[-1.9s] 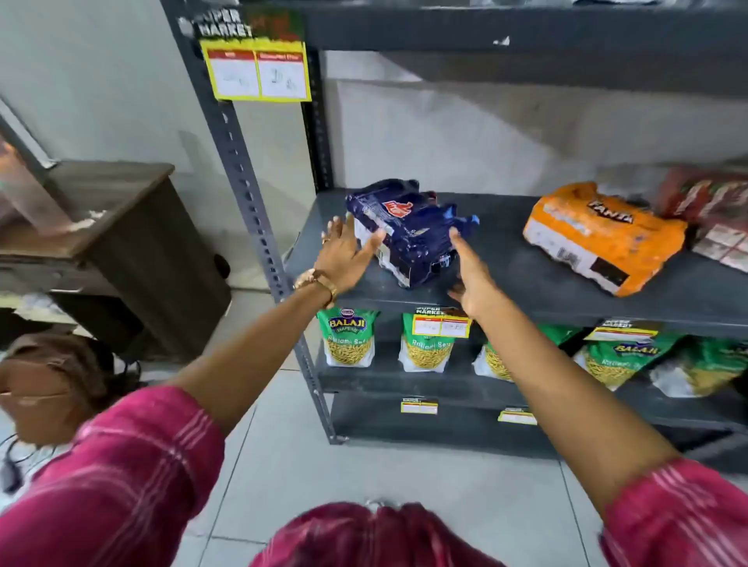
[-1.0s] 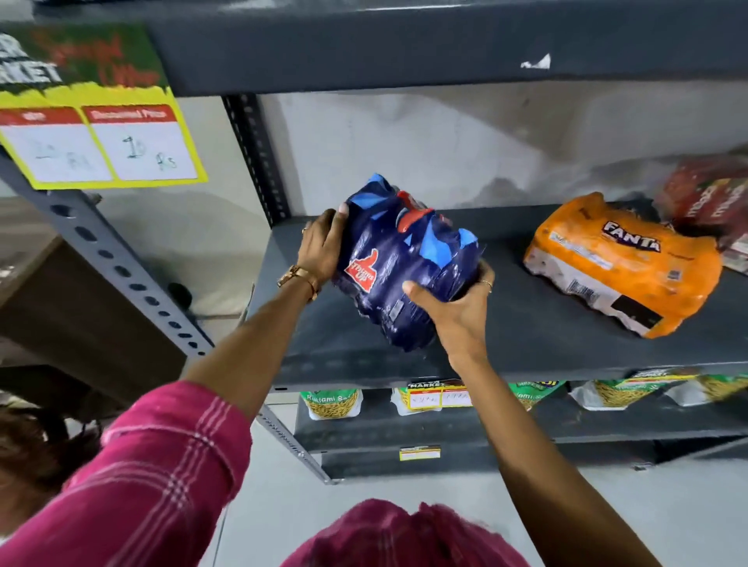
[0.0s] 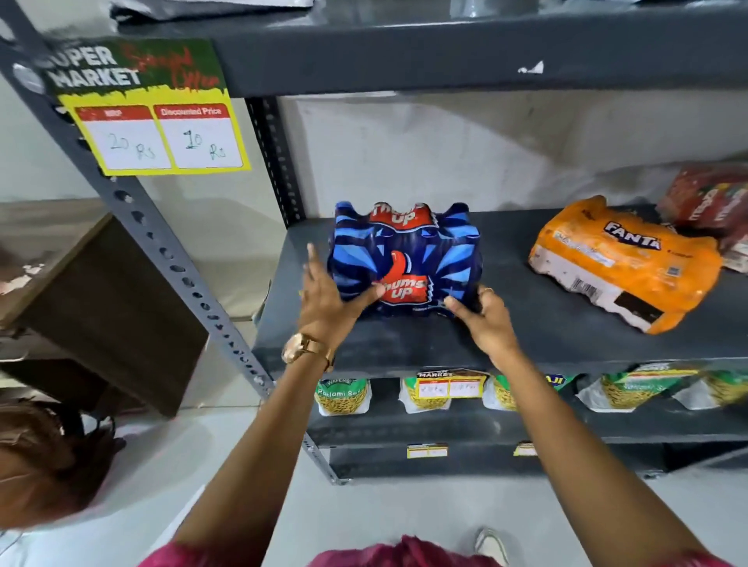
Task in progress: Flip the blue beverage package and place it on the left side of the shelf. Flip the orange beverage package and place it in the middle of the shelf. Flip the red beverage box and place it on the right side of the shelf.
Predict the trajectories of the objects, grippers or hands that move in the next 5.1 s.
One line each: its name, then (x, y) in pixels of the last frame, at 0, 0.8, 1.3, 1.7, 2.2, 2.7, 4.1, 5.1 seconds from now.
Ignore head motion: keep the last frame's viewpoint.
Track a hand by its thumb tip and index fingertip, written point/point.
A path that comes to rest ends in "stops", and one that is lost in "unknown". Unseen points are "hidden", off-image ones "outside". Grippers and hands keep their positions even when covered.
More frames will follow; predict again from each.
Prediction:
blue Thums Up bottle pack: (404, 260) (386, 303) (354, 309) stops
orange Fanta bottle pack: (625, 263) (625, 263) (625, 263) (644, 259) (662, 231) (673, 240) (635, 296) (657, 294)
red Maaza juice box pack: (737, 248) (737, 248) (737, 248) (737, 248) (737, 248) (737, 248) (737, 248) outside
left hand: (383, 286)/(316, 251) (333, 364)/(305, 347) (469, 330)/(421, 289) (624, 218)/(584, 203) (614, 171)/(598, 201) (685, 142)/(638, 190) (606, 355)/(557, 321) outside/(739, 212)
right hand: (444, 299)/(456, 292) (429, 371)/(451, 340) (548, 336)/(569, 289) (681, 254)/(658, 272) (694, 257)/(729, 218) (727, 293)/(709, 279) (683, 357)/(689, 331) outside

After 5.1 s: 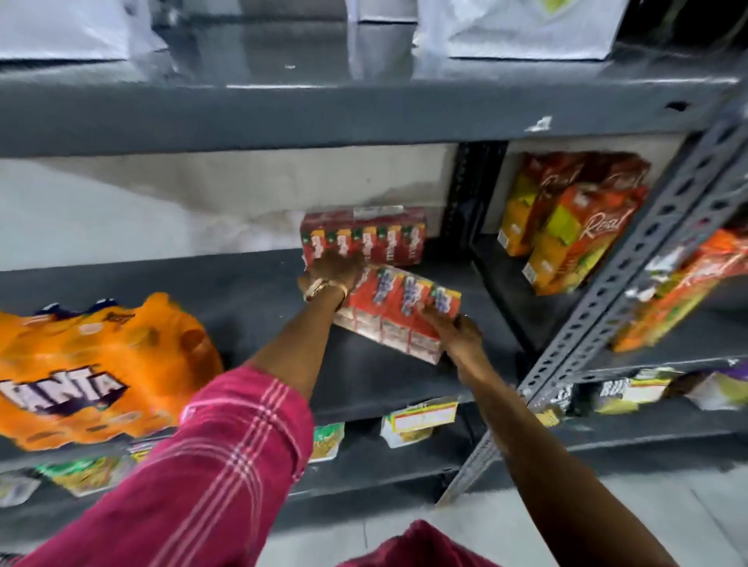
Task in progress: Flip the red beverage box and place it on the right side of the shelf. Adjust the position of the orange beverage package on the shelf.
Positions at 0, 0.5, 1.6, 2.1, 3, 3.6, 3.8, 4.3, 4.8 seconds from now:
orange Fanta bottle pack: (99, 374) (99, 374) (99, 374) (99, 374) (99, 374) (99, 374) (99, 374) (100, 367) (134, 366)
red Maaza juice box pack: (392, 309) (391, 302) (381, 332) (390, 357) (388, 365) (424, 354) stops
left hand: (360, 251)/(337, 257) (362, 234)/(352, 262) (360, 398)/(316, 355) (344, 408)/(313, 385) (328, 417)/(306, 392) (131, 457)/(29, 441) (80, 463)/(28, 406) (43, 447)/(28, 420) (81, 449)/(59, 429)
right hand: (421, 310)/(426, 322) (397, 343)/(440, 315) (463, 357)/(461, 343) (469, 388)/(476, 366) (465, 394)/(474, 377) (238, 497)/(268, 432) (163, 449)/(231, 378) (162, 429)/(211, 391) (202, 435)/(228, 400)

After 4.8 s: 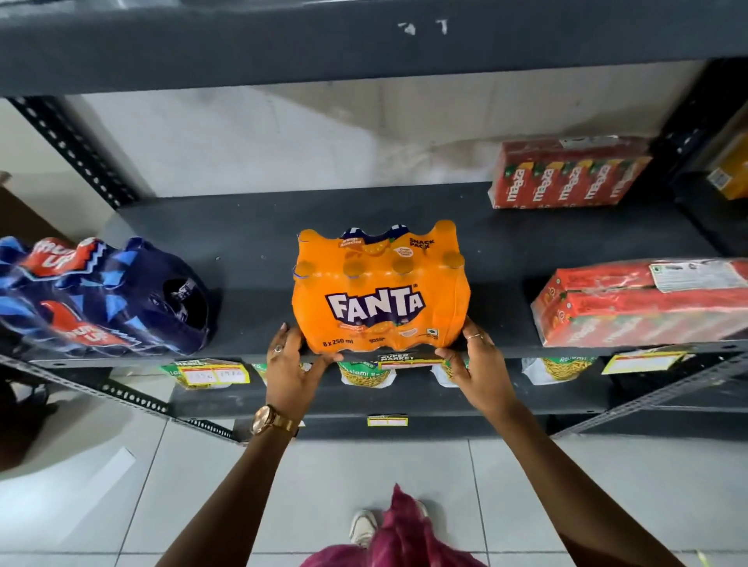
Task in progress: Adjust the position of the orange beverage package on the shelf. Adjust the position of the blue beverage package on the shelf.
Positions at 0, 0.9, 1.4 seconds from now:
blue Thums Up bottle pack: (99, 297) (99, 297) (151, 287)
left hand: (338, 354)/(315, 335) (235, 391)/(172, 334) (93, 351)/(67, 318)
right hand: (437, 355)/(450, 327) (321, 399)/(376, 357) (178, 356)/(195, 306)

